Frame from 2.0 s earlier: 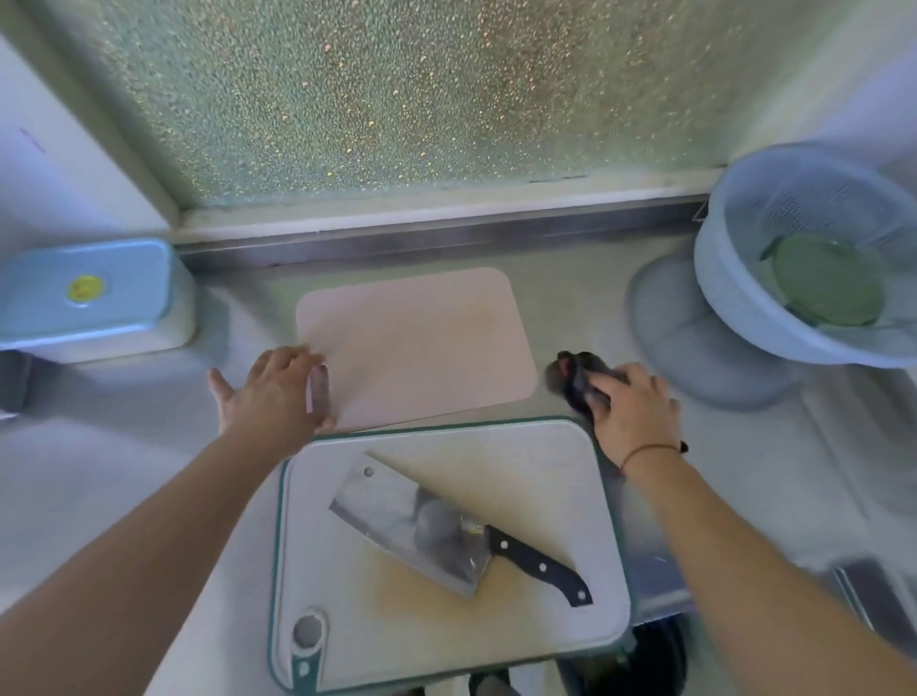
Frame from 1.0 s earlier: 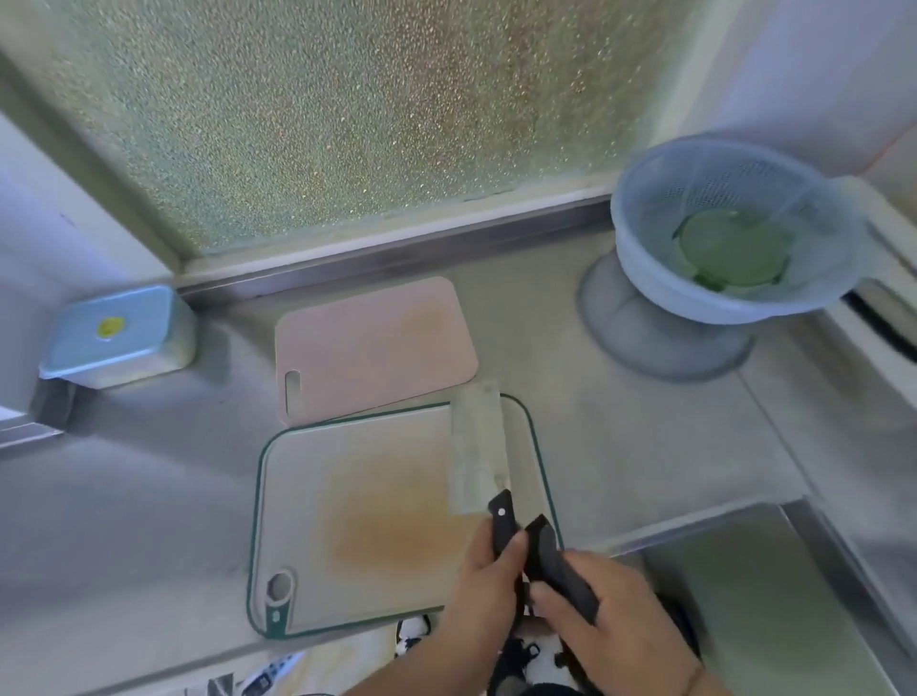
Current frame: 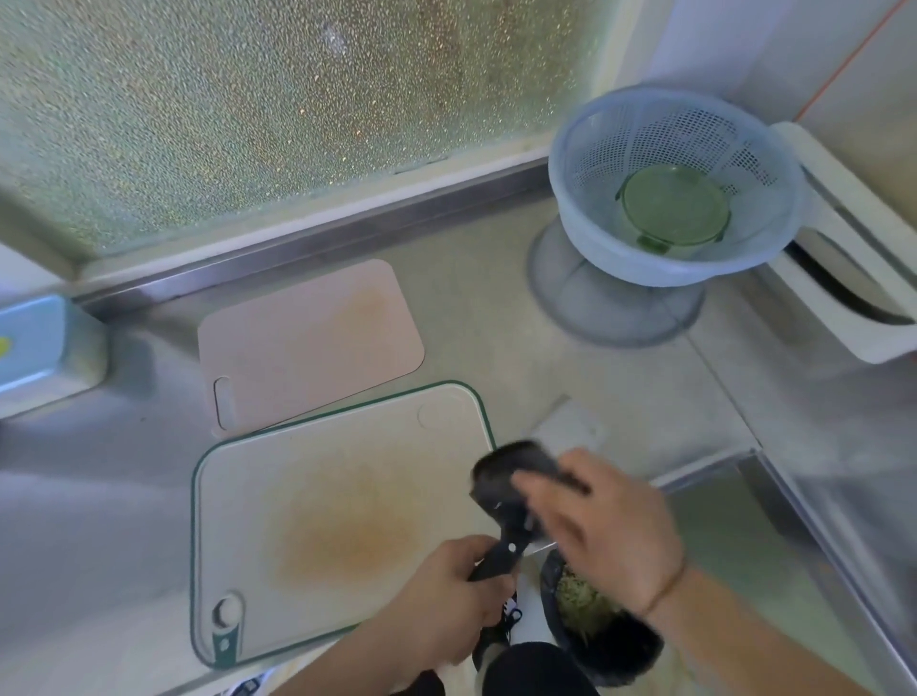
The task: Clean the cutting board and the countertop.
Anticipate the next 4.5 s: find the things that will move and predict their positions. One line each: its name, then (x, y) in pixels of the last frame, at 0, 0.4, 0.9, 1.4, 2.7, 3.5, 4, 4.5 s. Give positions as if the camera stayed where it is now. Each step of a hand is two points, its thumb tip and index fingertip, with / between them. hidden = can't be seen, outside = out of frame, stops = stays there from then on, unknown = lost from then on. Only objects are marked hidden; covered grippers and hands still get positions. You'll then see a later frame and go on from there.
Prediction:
steel cleaver with black handle: (533, 502) (522, 489) (526, 477) (518, 485) (421, 483) (319, 485) (301, 485) (301, 485)
dark gray and red cleaning cloth: (516, 478) (655, 391) (638, 428) (626, 453) (625, 412) (495, 316) (435, 283) (506, 344)
left hand: (499, 580)/(507, 579) (516, 589)/(489, 592) (487, 518)/(512, 543) (468, 517)/(492, 552) (371, 544)/(377, 565) (252, 536)/(249, 524) (439, 436)/(394, 365) (469, 420)/(431, 355)
right hand: (538, 503)/(518, 476) (669, 378)/(664, 364) (648, 441)/(630, 412) (632, 431)/(622, 423) (629, 380)/(624, 373) (494, 317)/(493, 268) (446, 293)/(424, 285) (530, 329)/(494, 327)

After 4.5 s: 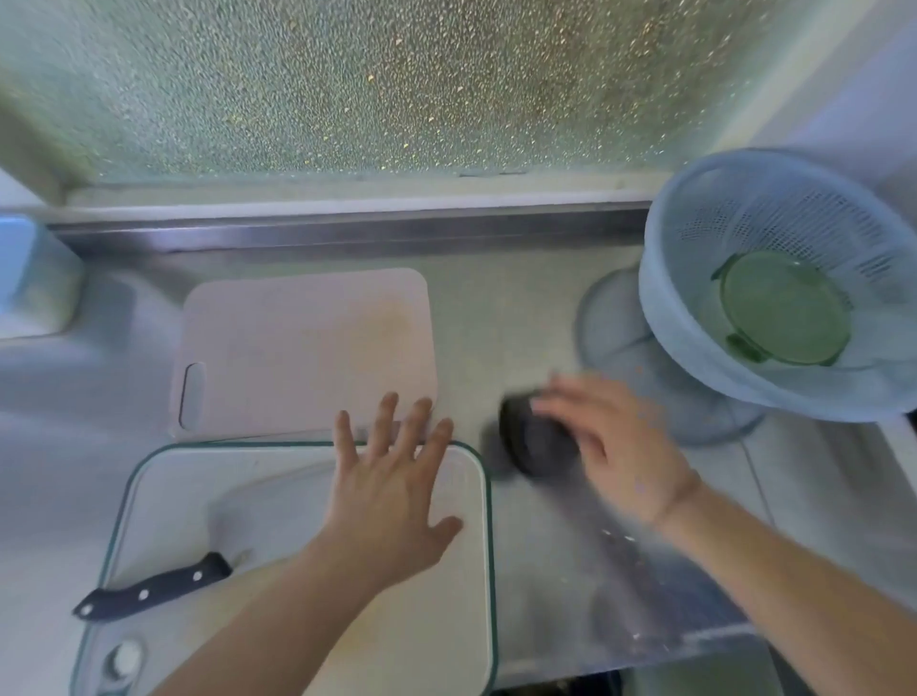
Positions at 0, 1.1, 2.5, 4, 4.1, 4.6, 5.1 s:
dark gray and red cleaning cloth: (540, 431) (586, 438) outside outside outside outside outside
trash bin with black liner: (566, 686) (566, 686) (566, 686) outside outside outside outside
left hand: (470, 507)/(446, 410) (497, 542)/(461, 452) outside outside outside outside outside
right hand: (575, 422)/(531, 405) (612, 449)/(586, 434) outside outside outside outside outside

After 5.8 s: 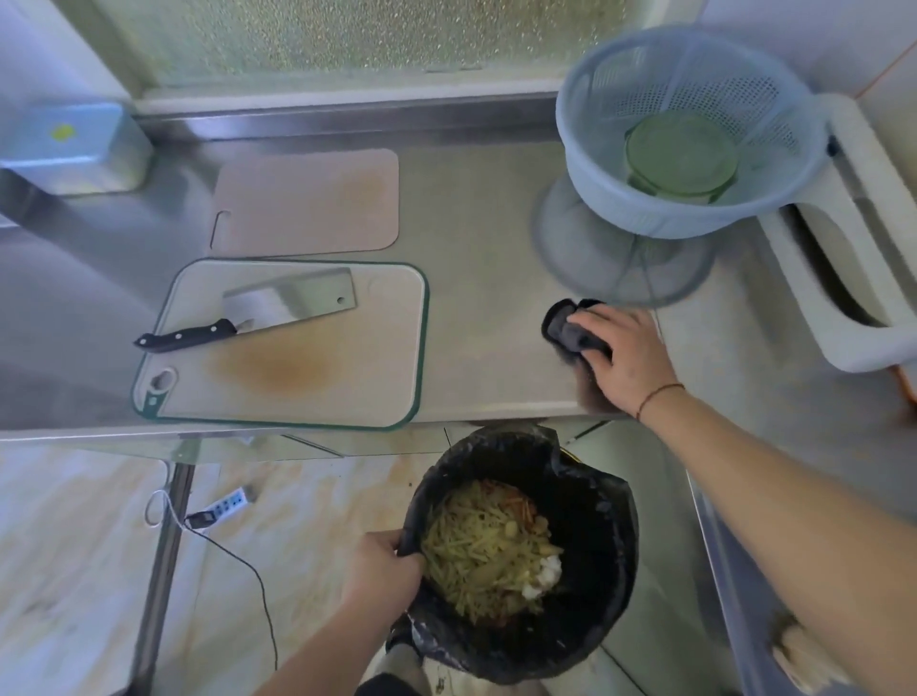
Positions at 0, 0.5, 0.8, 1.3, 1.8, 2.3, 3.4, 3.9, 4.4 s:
dark gray and red cleaning cloth: (575, 329) (538, 369) (474, 295) (587, 298) (585, 381) (557, 443) (586, 639) (552, 649) (486, 668)
trash bin with black liner: (519, 552) (549, 544) (544, 538) (511, 517) (527, 523) (510, 522) (514, 608) (498, 587) hidden
left hand: (412, 568)/(436, 566) (438, 547)/(464, 543) (434, 544)/(459, 535) (416, 537)/(434, 533) (425, 532)/(437, 532) (414, 516)/(422, 523) (451, 596)/(464, 596) (451, 566)/(456, 551) (478, 646)/(492, 657)
right hand: (590, 351)/(575, 318) (569, 368)/(532, 349) (492, 298)/(469, 276) (623, 309)/(589, 286) (624, 392)/(587, 373) (587, 441)/(542, 434) (597, 665)/(585, 626) (536, 640)/(549, 630) outside/(501, 647)

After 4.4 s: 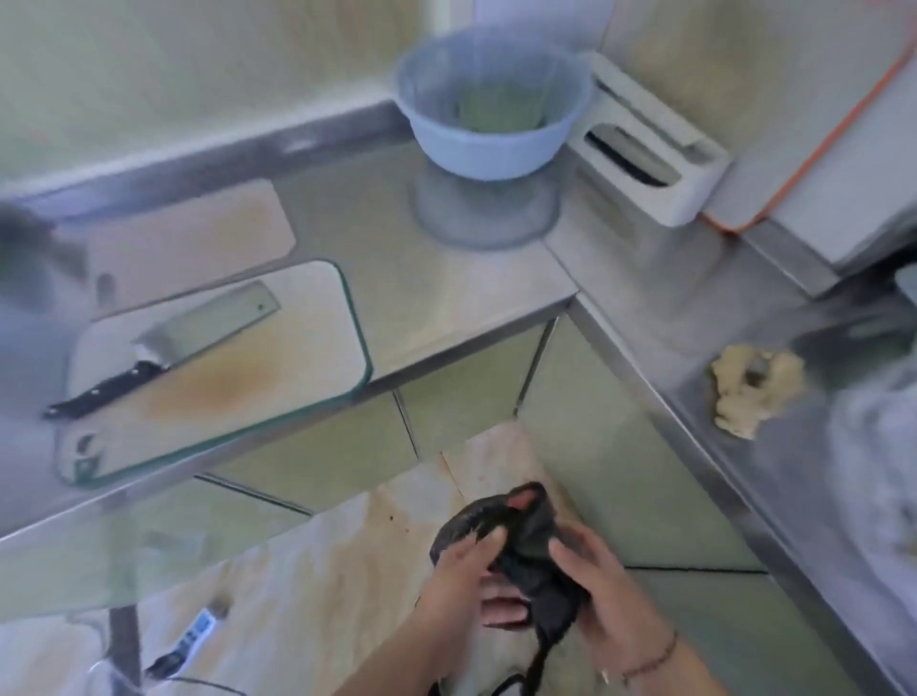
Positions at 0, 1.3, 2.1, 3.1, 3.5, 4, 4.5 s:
dark gray and red cleaning cloth: (519, 545) outside hidden hidden hidden hidden hidden
left hand: (505, 538)/(521, 545) outside unknown

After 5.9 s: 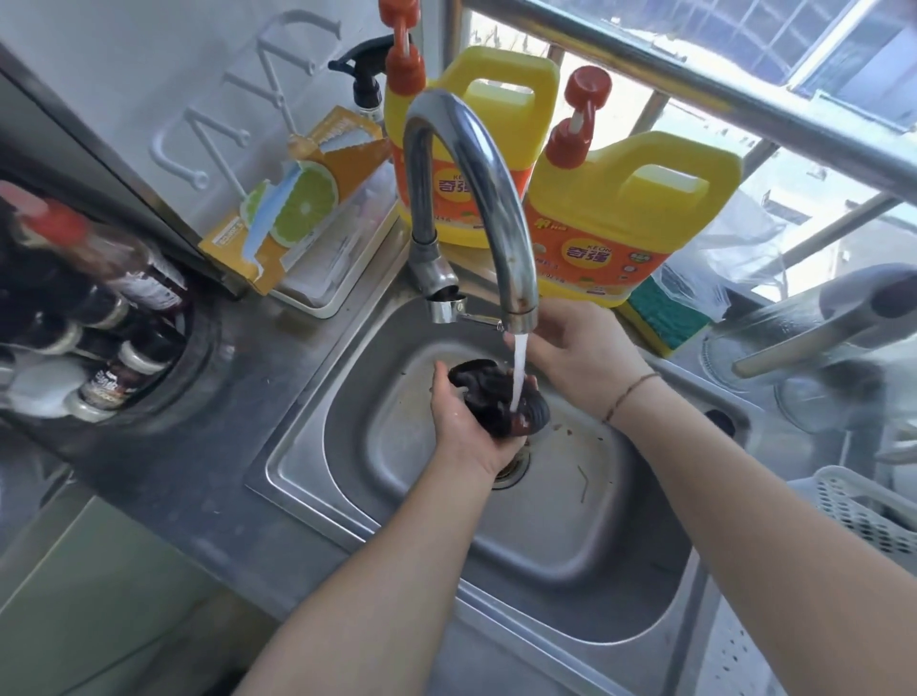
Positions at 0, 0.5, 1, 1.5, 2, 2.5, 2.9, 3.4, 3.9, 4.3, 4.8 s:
dark gray and red cleaning cloth: (497, 397) (486, 378) (498, 428) (480, 472) (477, 513) (492, 452) (509, 502) (499, 474) (513, 471) (530, 437) (514, 464)
chrome faucet lever: (467, 314) (467, 315) (460, 285) stops
left hand: (447, 351)/(509, 363) (443, 342)/(503, 351) (487, 359)/(534, 388) (444, 360)/(551, 423) (497, 416)/(510, 485) (507, 503)/(515, 477) (516, 562)/(501, 535) (477, 451)/(488, 437) (510, 434)/(512, 485) (503, 402)/(511, 441) (513, 413)/(469, 433)
right hand: (506, 330)/(507, 334) (490, 333)/(494, 314) (510, 261)/(490, 288) (513, 481)/(487, 415) (495, 453)/(486, 447) (489, 423)/(484, 413) (503, 499)/(483, 457) (502, 451)/(497, 473) (520, 501)/(508, 434) (535, 384)/(526, 441) (496, 446)/(498, 442)

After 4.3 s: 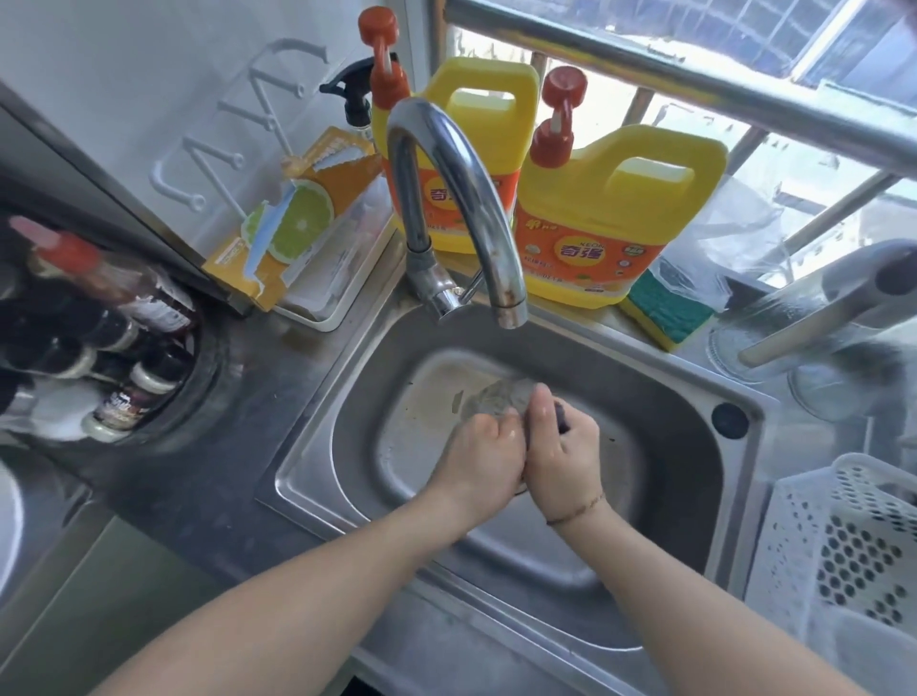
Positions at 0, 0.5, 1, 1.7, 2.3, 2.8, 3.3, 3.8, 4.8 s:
dark gray and red cleaning cloth: (533, 438) (520, 467) (517, 433) (508, 608) hidden hidden hidden hidden hidden
left hand: (505, 404)/(516, 444) (516, 415)/(474, 437) (482, 418)/(495, 427) (508, 583)/(477, 515) outside unknown
right hand: (534, 383)/(528, 441) (502, 449)/(503, 445) (529, 447)/(523, 461) (510, 536)/(535, 579) unknown

